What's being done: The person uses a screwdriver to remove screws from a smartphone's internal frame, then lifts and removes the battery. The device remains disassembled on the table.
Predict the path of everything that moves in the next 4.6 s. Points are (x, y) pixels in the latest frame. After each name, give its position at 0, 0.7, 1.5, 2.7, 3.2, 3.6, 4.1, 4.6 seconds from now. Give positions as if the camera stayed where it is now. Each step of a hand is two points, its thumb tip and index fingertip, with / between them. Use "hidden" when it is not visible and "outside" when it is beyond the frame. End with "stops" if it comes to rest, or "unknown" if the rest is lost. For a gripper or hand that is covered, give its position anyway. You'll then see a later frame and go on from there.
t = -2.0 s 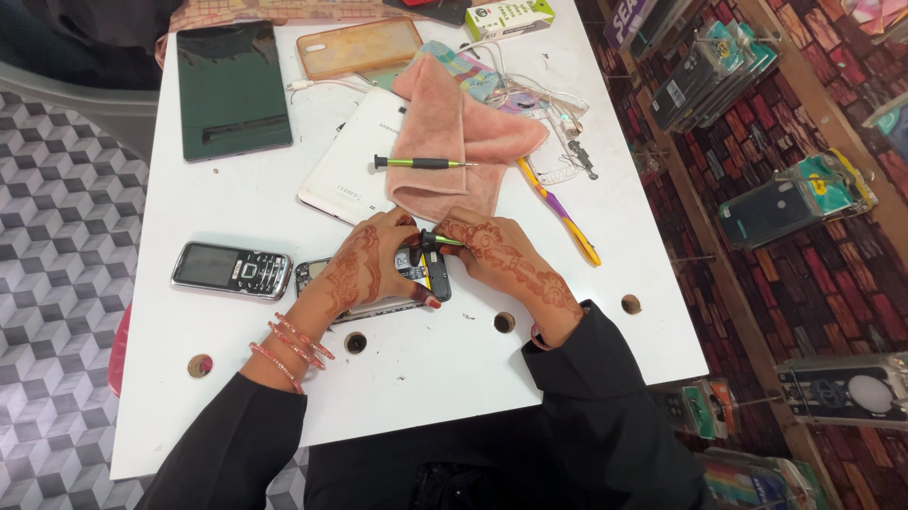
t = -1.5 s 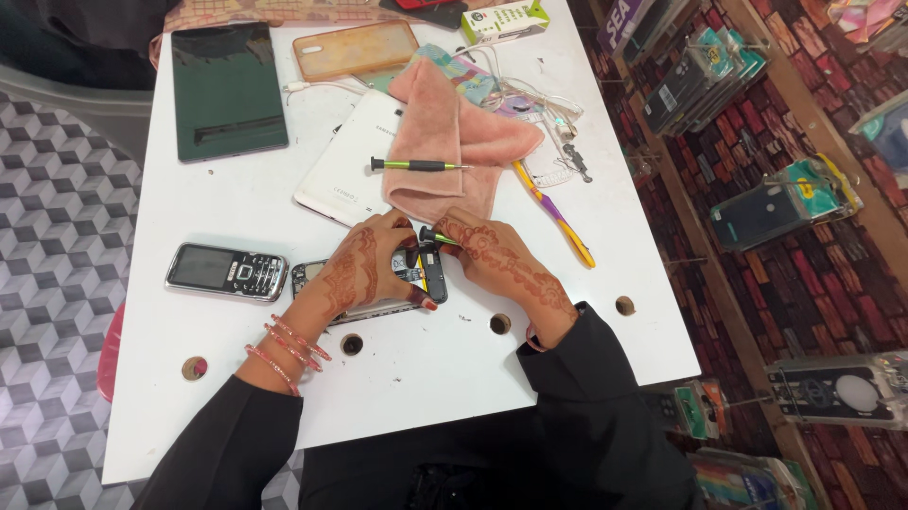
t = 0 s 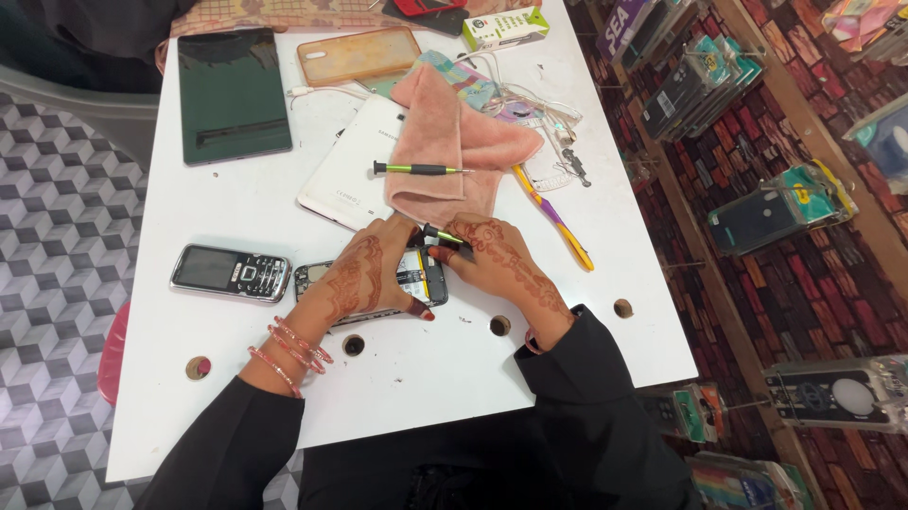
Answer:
green and black precision screwdriver: (448, 237) (455, 230) (459, 238) (452, 235) (455, 230) (441, 229) (446, 217) (447, 221)
opened smartphone with exposed battery: (372, 288) (372, 288) (372, 288) (372, 288) (372, 288) (377, 289) (387, 290) (388, 300)
left hand: (428, 322)/(417, 234) (430, 323)/(414, 236) (431, 323)/(416, 246) (435, 326)/(421, 243) (436, 327)/(422, 243) (438, 326)/(423, 243) (451, 322)/(432, 246) (435, 253)/(431, 227)
right hand: (434, 254)/(447, 245) (450, 244)/(452, 239) (451, 252)/(449, 236) (456, 244)/(447, 232) (458, 238)/(447, 225) (458, 240)/(452, 232) (460, 230)/(449, 218) (458, 237)/(444, 224)

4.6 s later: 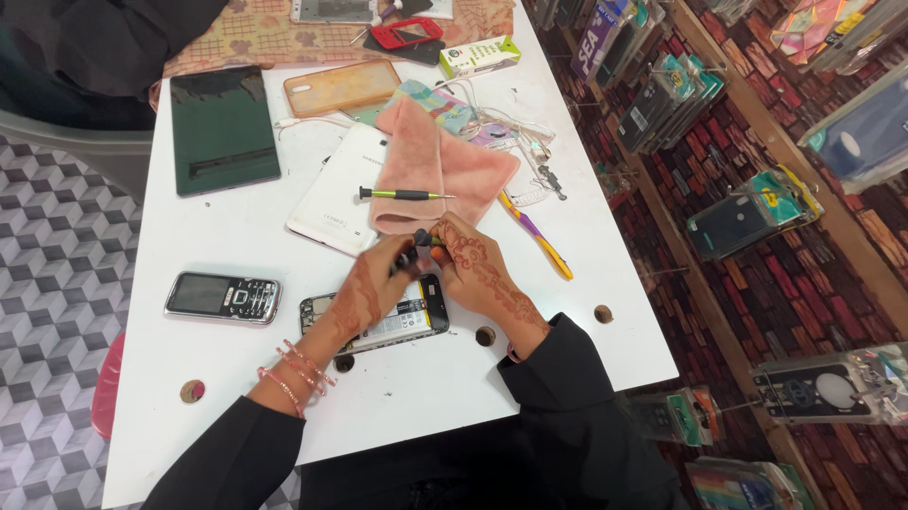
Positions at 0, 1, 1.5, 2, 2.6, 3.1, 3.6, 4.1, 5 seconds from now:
green and black precision screwdriver: (433, 241) (427, 233) (484, 150) (399, 217) (411, 206) (415, 202) (411, 214) (401, 226) (402, 227)
green and black precision screwdriver: (404, 194) (367, 195) (373, 196) (378, 197) (378, 197) hidden hidden hidden hidden
pink towel: (433, 171) (427, 177) (419, 171) (434, 176) (434, 176) (348, 167) stops
small dark phone component: (404, 262) (379, 244) (367, 235) hidden hidden hidden (385, 239) (387, 248) (391, 250)
left hand: (424, 271)/(420, 247) (403, 246)/(384, 196) (390, 233)/(382, 219) (391, 232)/(395, 227) (382, 256)/(388, 241) (350, 223)/(296, 163) (395, 232)/(400, 227) (392, 258)/(403, 233) (393, 253)/(409, 233)
right hand: (444, 255)/(430, 244) (448, 253)/(429, 230) (477, 177)/(481, 153) (408, 236)/(402, 214) (420, 218)/(410, 204) (426, 217)/(419, 203) (413, 223)/(406, 213) (407, 237)/(400, 224) (409, 241)/(402, 223)

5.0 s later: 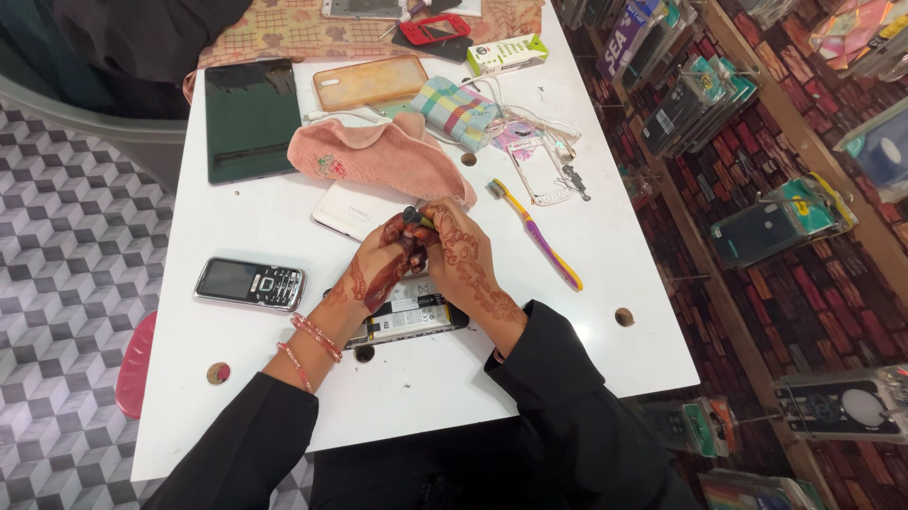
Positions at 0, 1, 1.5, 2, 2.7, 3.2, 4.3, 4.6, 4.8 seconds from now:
green and black precision screwdriver: (423, 220) (428, 241) (428, 246) (469, 232) (462, 265) (461, 268) (461, 264) (462, 260) (475, 238)
small dark phone component: (410, 242) (407, 230) (408, 232) (412, 245) (426, 277) stops
left hand: (411, 245)/(428, 227) (405, 223)/(411, 225) (404, 223)/(414, 226) (428, 239)/(432, 242) (445, 295)/(430, 261) (445, 294)/(432, 259) (447, 292)/(433, 259) (447, 295)/(435, 263) (446, 293)/(441, 268)
right hand: (429, 234)/(423, 216) (428, 240)/(418, 224) (423, 244)/(418, 224) (456, 241)/(453, 229) (458, 278)/(457, 260) (460, 279)/(455, 266) (465, 274)/(455, 262) (466, 269)/(457, 261) (481, 246)/(470, 246)

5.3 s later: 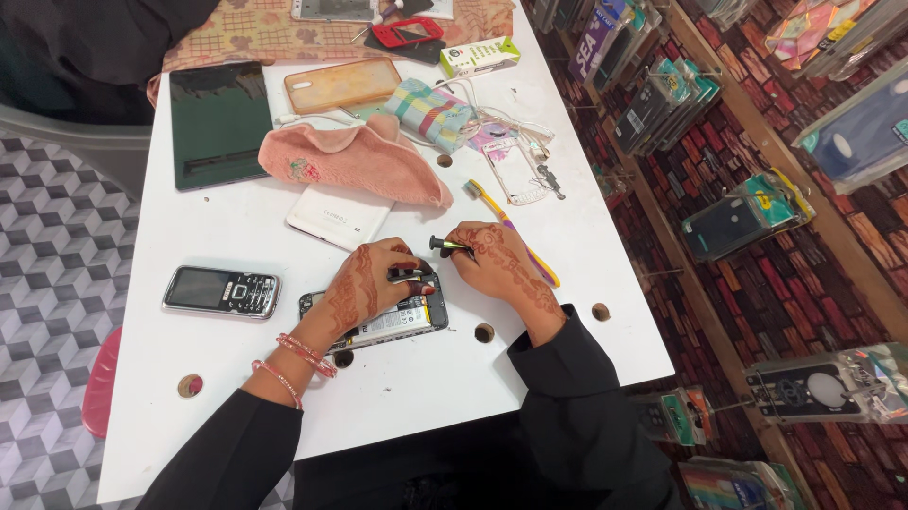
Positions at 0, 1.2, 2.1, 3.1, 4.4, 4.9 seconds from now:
green and black precision screwdriver: (453, 246) (447, 260) (467, 222) (449, 251) (440, 257) (437, 267)
right hand: (460, 253)/(447, 248) (442, 282)/(449, 267) (439, 244)/(450, 228) (442, 272)/(440, 241) (444, 268)/(437, 252) (446, 267)/(439, 263)

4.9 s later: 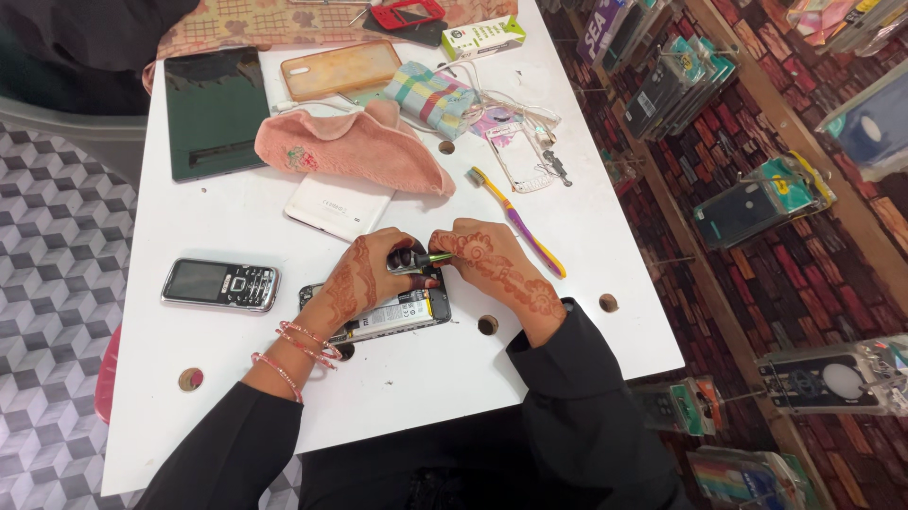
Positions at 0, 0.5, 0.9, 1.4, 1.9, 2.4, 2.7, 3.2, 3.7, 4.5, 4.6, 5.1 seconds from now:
green and black precision screwdriver: (438, 258) (440, 255) (443, 256) (441, 247) (442, 248) (444, 250) (445, 249) (447, 249) (446, 250) (447, 251) (447, 245) (459, 212)
right hand: (448, 257)/(441, 254) (451, 260)/(434, 252) (450, 260)/(434, 249) (447, 262)/(436, 244) (453, 260)/(436, 240) (436, 272)/(442, 241) (441, 269)/(444, 237) (441, 267)/(444, 237) (439, 265)/(443, 238) (443, 261)/(441, 239) (445, 254)/(444, 234) (471, 219)/(481, 172)

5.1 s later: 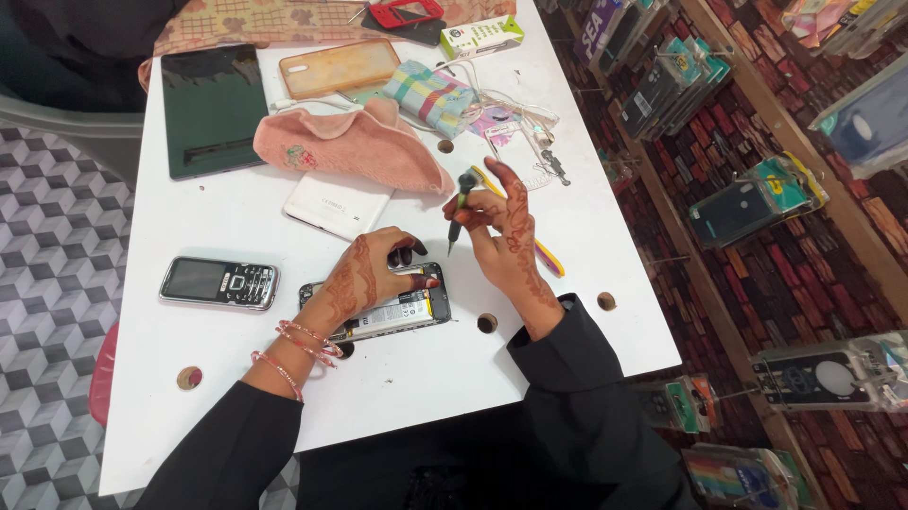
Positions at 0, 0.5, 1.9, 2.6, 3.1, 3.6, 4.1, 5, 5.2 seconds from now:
green and black precision screwdriver: (460, 210) (452, 220) (430, 234) (443, 228) (441, 236) (439, 235) (453, 235) stops
right hand: (472, 216)/(481, 170) (467, 224)/(460, 197) (454, 246)/(429, 209) (436, 240)/(446, 203) (444, 239)/(446, 217) (445, 230)/(458, 201) (458, 228)/(469, 213) stops

